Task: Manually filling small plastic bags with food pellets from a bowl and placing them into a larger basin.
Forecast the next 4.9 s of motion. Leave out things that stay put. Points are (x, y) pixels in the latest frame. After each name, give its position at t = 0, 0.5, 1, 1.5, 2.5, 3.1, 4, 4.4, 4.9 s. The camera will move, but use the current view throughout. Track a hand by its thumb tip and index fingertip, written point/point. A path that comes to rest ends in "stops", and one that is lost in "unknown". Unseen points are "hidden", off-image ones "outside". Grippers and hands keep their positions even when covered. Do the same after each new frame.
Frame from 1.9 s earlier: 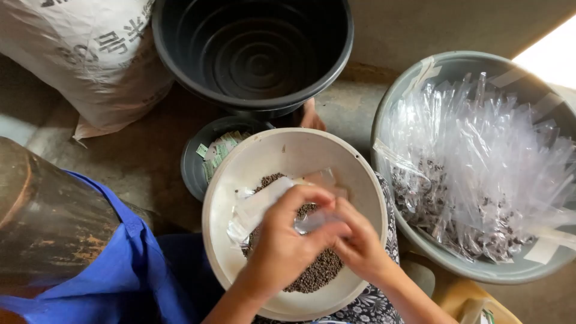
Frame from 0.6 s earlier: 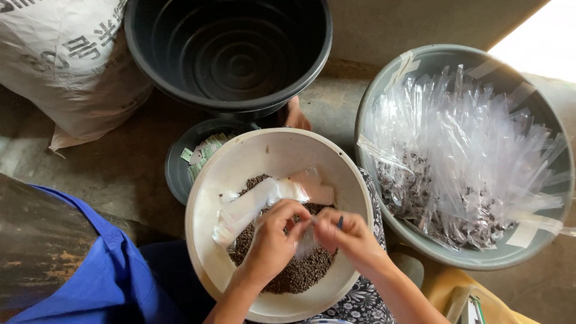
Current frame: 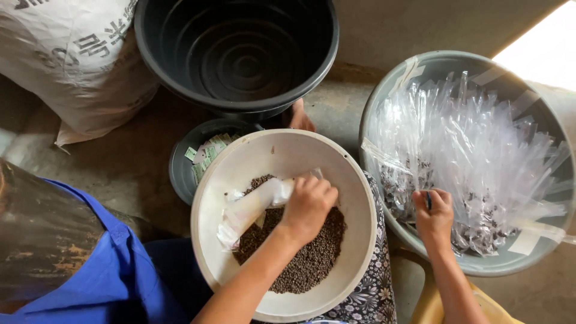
small blue plastic spoon: (428, 201) (387, 203) (333, 205) (334, 210) (337, 218) (344, 227) (413, 192) (344, 219) (319, 213)
small clear plastic bag: hidden (310, 210) (306, 268) (304, 202) (316, 209) (317, 223) (404, 174) hidden hidden
small clear plastic bag: hidden hidden hidden hidden hidden hidden hidden (308, 208) (290, 262)
left hand: (330, 195)/(331, 195) (337, 209)/(344, 201) (316, 255)/(304, 244) (324, 213)/(303, 198) (320, 229)/(320, 233) (326, 237)/(322, 227) (330, 208)/(337, 206) (329, 204)/(330, 202) (319, 245)/(294, 236)
right hand: (415, 194)/(418, 194) (323, 219)/(316, 204) (331, 199)/(326, 212) (299, 250)/(295, 246) (323, 216)/(329, 216) (326, 221)/(323, 219) (402, 190)/(408, 187) (350, 208)/(343, 190) (316, 211)/(314, 223)

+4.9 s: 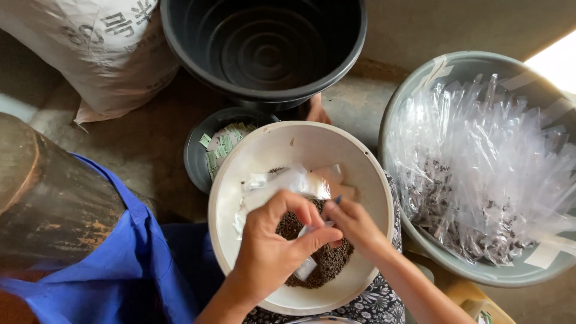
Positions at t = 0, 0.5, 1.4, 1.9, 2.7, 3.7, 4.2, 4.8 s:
small blue plastic spoon: (330, 208) (351, 204) (401, 194) (341, 255) (340, 232) (420, 202) (351, 211) (349, 216)
small clear plastic bag: (307, 254) (323, 228) (346, 201) (314, 253) (312, 241) hidden hidden hidden
small clear plastic bag: hidden hidden hidden hidden hidden (339, 193) (338, 200) (315, 224)
left hand: (337, 239)/(312, 228) (349, 209)/(333, 190) (308, 226)/(315, 231) (321, 221)/(304, 198) (308, 231)/(312, 226) (340, 196)/(345, 193) (343, 209)/(343, 203) (331, 250)/(311, 240)
right hand: (328, 206)/(324, 217) (331, 226)/(323, 197) (379, 187)/(373, 190) (313, 257)/(311, 256) (326, 241)/(321, 247) (434, 185)/(409, 192) (355, 208)/(352, 192) (323, 213)/(318, 215)

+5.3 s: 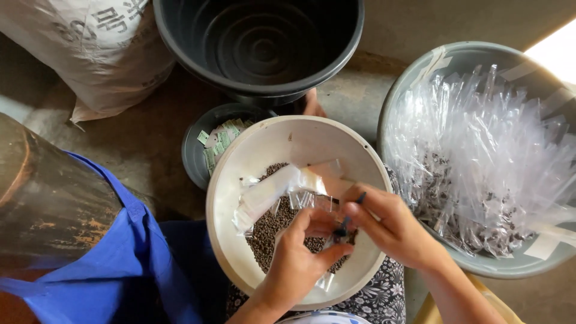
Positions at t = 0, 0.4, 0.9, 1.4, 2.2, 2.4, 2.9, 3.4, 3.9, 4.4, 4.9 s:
small blue plastic spoon: (349, 218) (334, 227) (338, 216) (342, 206) (370, 239) (434, 202) (351, 217) (402, 202) (347, 246) (343, 195) (370, 198)
small clear plastic bag: (327, 265) (311, 207) (316, 215) (321, 209) (316, 186) (389, 179) hidden hidden hidden hidden hidden
small clear plastic bag: hidden hidden hidden hidden hidden hidden (292, 212) (350, 211) (299, 209) (335, 214) (337, 245)
left hand: (350, 254)/(336, 224) (342, 211)/(327, 189) (307, 188)/(314, 174) (320, 197)/(320, 191) (281, 139)/(284, 141) (357, 185)/(355, 173) (357, 198)/(357, 196) (324, 229)/(324, 231) (289, 163)/(289, 147) (356, 248)/(335, 233) (348, 255)/(337, 246)
right hand: (347, 208)/(345, 215) (316, 235)/(316, 213) (339, 242)/(318, 241) (327, 208)/(322, 209) (351, 232)/(351, 235) (424, 194)/(424, 196) (357, 210)/(352, 182) (421, 193)/(413, 191) (348, 239)/(344, 204) (335, 206)/(334, 208) (372, 186)/(360, 202)

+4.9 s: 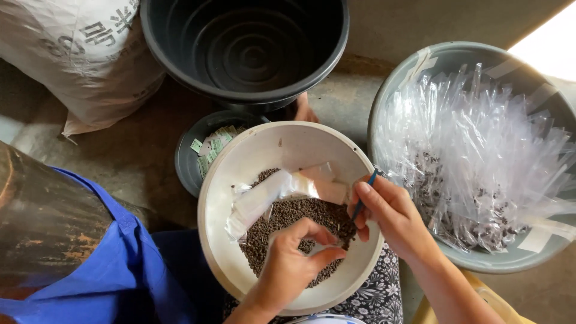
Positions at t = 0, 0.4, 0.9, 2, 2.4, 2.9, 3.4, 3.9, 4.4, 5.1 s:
small blue plastic spoon: (363, 198) (377, 198) (394, 197) (351, 217) (410, 200) (398, 198) (388, 198) (373, 198) (359, 199) (343, 200)
small clear plastic bag: (331, 247) (316, 225) (331, 193) (321, 218) (364, 147) hidden hidden hidden hidden hidden
small clear plastic bag: hidden hidden hidden hidden hidden (333, 193) (312, 215) (328, 263) (343, 209) (320, 185)
left hand: (343, 256)/(331, 247) (335, 205)/(320, 194) (310, 194)/(310, 198) (335, 229)/(331, 221) (312, 143)/(315, 141) (337, 194)/(336, 190) (316, 234)/(277, 213) (347, 237)/(334, 213) (347, 229)/(347, 228) (326, 217)/(330, 215)
right hand: (364, 187)/(353, 202) (315, 245)/(310, 239) (371, 196)/(368, 200) (330, 215)/(327, 190) (394, 195)/(391, 199) (408, 180)/(387, 186) (322, 227)/(315, 226) (377, 195)/(361, 198) (351, 202)/(346, 207) (325, 200)/(335, 200)

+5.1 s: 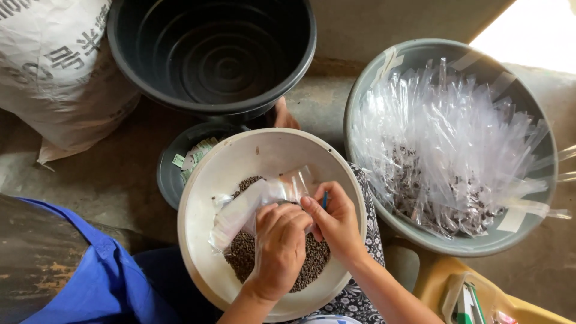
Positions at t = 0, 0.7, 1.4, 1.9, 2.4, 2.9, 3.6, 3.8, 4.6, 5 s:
small blue plastic spoon: (324, 202) (333, 214) (315, 207) (303, 202) (333, 203) (310, 241) (316, 216) (318, 208) (325, 245) (417, 199)
small clear plastic bag: (300, 189) (305, 213) (396, 172) hidden hidden hidden hidden hidden hidden hidden
small clear plastic bag: hidden hidden hidden (289, 217) (310, 255) (289, 226) (314, 220) (299, 214) (283, 206) (406, 170)
left hand: (308, 220)/(310, 218) (317, 237)/(311, 217) (322, 208)/(325, 208) (303, 239)/(283, 227) (323, 261)/(307, 252) (309, 223)/(290, 213) (295, 233)/(307, 221) (295, 217)/(294, 208) (253, 174)/(256, 173) (331, 208)/(340, 208)
right hand: (307, 204)/(317, 202) (315, 215)/(314, 204) (401, 190)/(411, 186) (301, 220)/(294, 216) (329, 196)/(326, 215) (292, 252)/(291, 237) (318, 209)/(310, 197) (303, 211)/(309, 211) (309, 238)/(312, 244) (407, 193)/(412, 197)

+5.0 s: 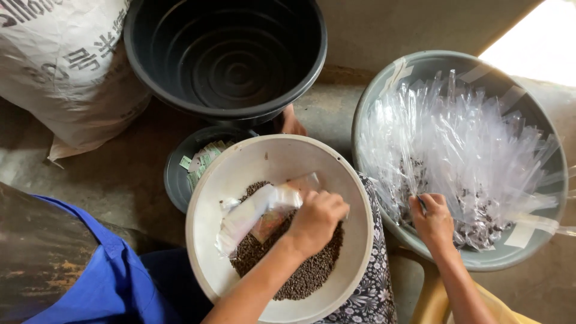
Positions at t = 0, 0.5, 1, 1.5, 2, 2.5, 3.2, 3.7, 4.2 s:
small blue plastic spoon: (422, 205) (379, 210) (318, 218) (346, 210) (388, 185) (341, 211) (348, 219) (381, 233) (401, 207)
small clear plastic bag: hidden (259, 232) (292, 273) (314, 254) (336, 206) (333, 207) (318, 226) (329, 185) hidden
left hand: (337, 212)/(346, 213) (332, 200)/(333, 200) (302, 254)/(282, 249) (320, 226)/(308, 216) (310, 227)/(314, 243) (320, 237)/(330, 233) (326, 247)/(320, 229) (298, 141)/(299, 139) (333, 185)/(331, 185)
right hand: (412, 199)/(417, 202) (330, 214)/(323, 198) (315, 211)/(313, 225) (341, 212)/(329, 205) (367, 183)/(364, 187) (332, 213)/(334, 223) (327, 222)/(327, 205) (362, 231)/(359, 228) (413, 188)/(390, 196)

